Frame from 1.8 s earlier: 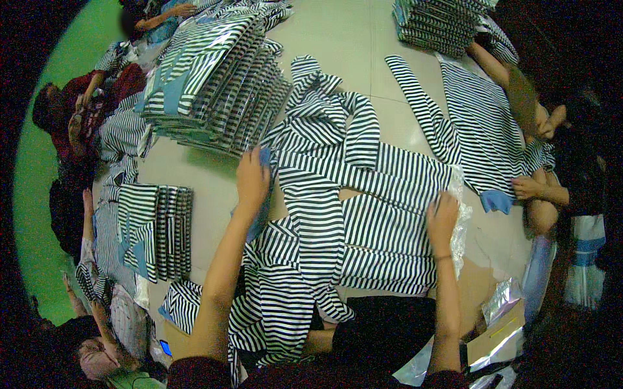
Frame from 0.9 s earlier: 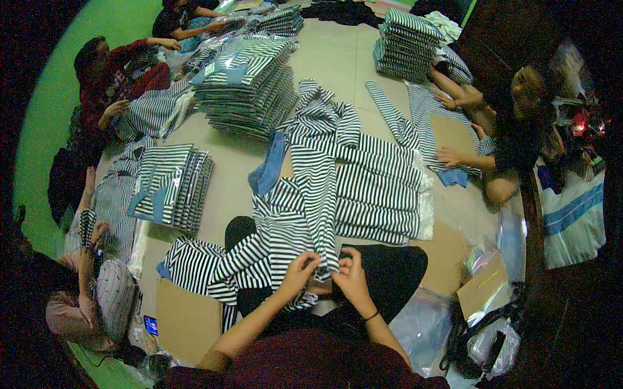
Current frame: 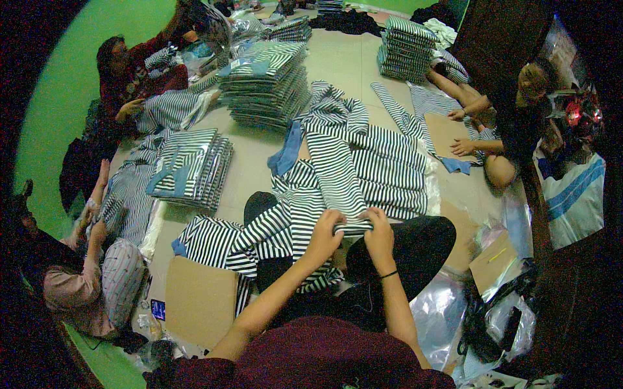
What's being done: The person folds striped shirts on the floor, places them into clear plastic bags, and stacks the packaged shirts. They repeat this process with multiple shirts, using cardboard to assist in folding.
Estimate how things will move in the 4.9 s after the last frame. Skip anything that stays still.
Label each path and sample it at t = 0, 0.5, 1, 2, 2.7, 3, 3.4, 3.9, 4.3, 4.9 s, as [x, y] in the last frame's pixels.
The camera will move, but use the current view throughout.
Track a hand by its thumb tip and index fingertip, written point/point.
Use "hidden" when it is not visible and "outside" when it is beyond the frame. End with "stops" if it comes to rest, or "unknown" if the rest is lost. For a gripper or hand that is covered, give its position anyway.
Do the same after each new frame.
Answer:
striped shirt with blue collar: [349, 165] [347, 164] [351, 153] [348, 163] [347, 170] [351, 169] [350, 179] [347, 167] [326, 170] [327, 161]
left hand: [341, 232]/[343, 221] [335, 233]/[340, 224] [342, 219]/[339, 196] [327, 129]/[322, 126] [321, 181]/[313, 167] [335, 193]/[339, 178] [389, 225]/[390, 221] [384, 199]/[388, 198] [316, 190]/[306, 188] [286, 168]/[280, 165]
right hand: [372, 231]/[365, 216] [355, 235]/[356, 223] [358, 206]/[358, 194] [331, 137]/[330, 126] [328, 140]/[332, 139] [347, 161]/[345, 148] [419, 169]/[422, 165] [407, 133]/[406, 133] [322, 139]/[325, 135] [331, 188]/[324, 195]

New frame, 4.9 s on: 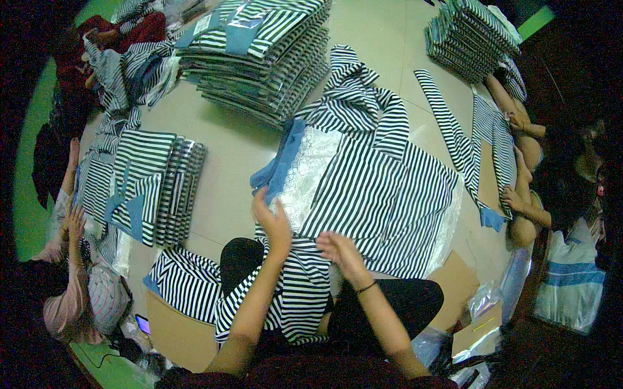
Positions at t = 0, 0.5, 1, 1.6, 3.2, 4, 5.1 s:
striped shirt with blue collar: [336, 193] [342, 196] [348, 193] [360, 214] [381, 301] [402, 304] [407, 311]
left hand: [276, 198]/[268, 190] [340, 157]/[340, 141] [325, 167]/[322, 152] [346, 246]/[348, 232] [378, 332]/[413, 321] [365, 347]/[358, 311] [376, 384]/[369, 329]
right hand: [334, 231]/[324, 236] [317, 234]/[310, 232] [349, 238]/[342, 227] [357, 235]/[347, 226] [380, 327]/[380, 299] [397, 314]/[394, 293] [400, 327]/[405, 296]

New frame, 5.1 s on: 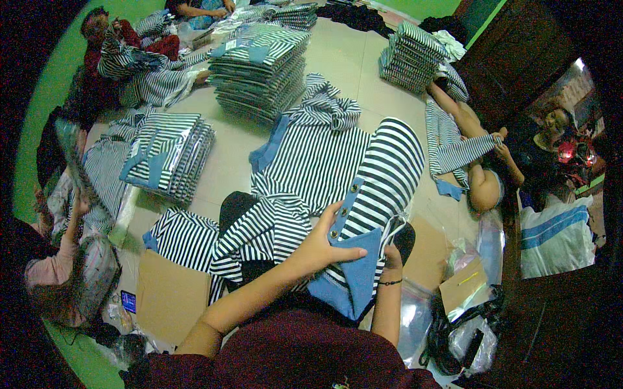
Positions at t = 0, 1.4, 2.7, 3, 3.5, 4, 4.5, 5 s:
striped shirt with blue collar: [375, 209] hidden [352, 205] [338, 209] [318, 211] [306, 216] stops
left hand: [364, 254]/[344, 202] [332, 233]/[347, 242] [321, 217]/[324, 223] [311, 181]/[309, 178] [373, 316]/[375, 315] [380, 308]/[389, 303] [381, 295]/[386, 289] [392, 302]/[391, 297]

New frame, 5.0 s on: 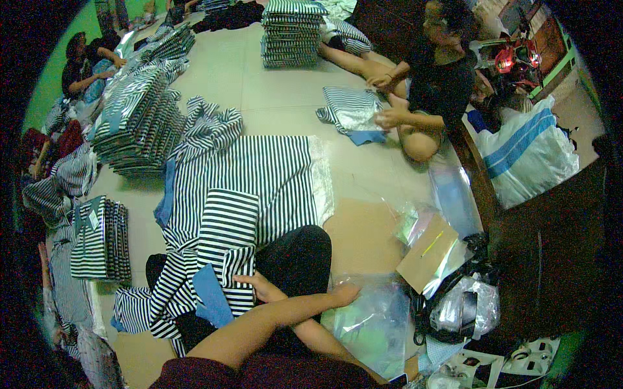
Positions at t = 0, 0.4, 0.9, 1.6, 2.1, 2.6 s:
striped shirt with blue collar: [227, 250] [225, 247] [225, 249] [225, 249] [230, 249] [239, 243]
clear plastic bag: [370, 324] [372, 323] [371, 320] [370, 322] [371, 326] [359, 363]
left hand: [357, 297]/[355, 291] [349, 293]/[350, 280] [342, 298]/[355, 289] [353, 295]/[357, 292] [356, 306]/[356, 305] [369, 316]/[369, 319]
right hand: [235, 280]/[235, 267] [234, 279]/[232, 261] [232, 279]/[231, 259] [233, 279]/[232, 263] [235, 274]/[235, 261] [246, 272]/[246, 257]

